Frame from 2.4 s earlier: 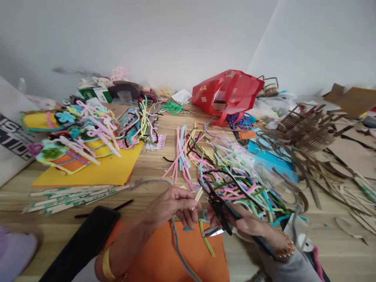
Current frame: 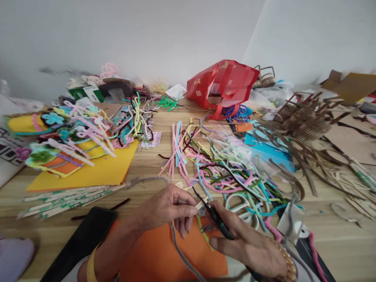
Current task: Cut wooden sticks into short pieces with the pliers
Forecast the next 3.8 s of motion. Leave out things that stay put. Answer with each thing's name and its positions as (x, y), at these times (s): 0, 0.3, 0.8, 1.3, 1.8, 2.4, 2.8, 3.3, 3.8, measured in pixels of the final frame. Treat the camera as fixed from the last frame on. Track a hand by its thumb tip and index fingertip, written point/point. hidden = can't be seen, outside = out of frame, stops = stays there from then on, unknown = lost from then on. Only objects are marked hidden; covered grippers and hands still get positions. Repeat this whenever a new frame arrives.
dark green-handled pliers: (222, 225) (219, 225) (215, 221) (215, 218) stops
small bunch of wooden sticks: (198, 206) (196, 205) (192, 204) (197, 200) (198, 196) stops
left hand: (202, 212)/(194, 227) (202, 209)/(194, 220) (200, 192)/(194, 214) (203, 198)/(199, 207) (204, 196)/(198, 204) (195, 182)/(192, 187) (196, 188)/(195, 191) (204, 194)/(204, 203) (203, 196)/(202, 207)
right hand: (213, 243)/(207, 204) (209, 242)/(204, 204) (208, 237)/(198, 224) (209, 233)/(201, 216) (211, 230)/(199, 212) (213, 231)/(202, 214) (211, 226)/(206, 217) (211, 229)/(203, 215) (208, 228)/(204, 222)

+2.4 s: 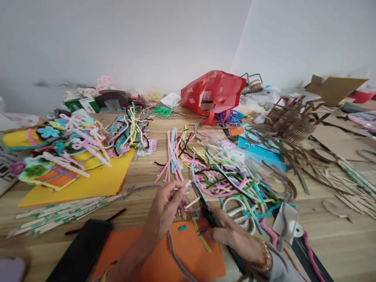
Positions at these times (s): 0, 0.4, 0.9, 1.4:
left hand: (189, 187)/(187, 193) (190, 193)/(191, 196) (199, 198)/(199, 208) (198, 201)/(197, 212)
right hand: (208, 235)/(198, 219) (206, 230)/(201, 222) (206, 234)/(199, 220) (203, 233)/(200, 227)

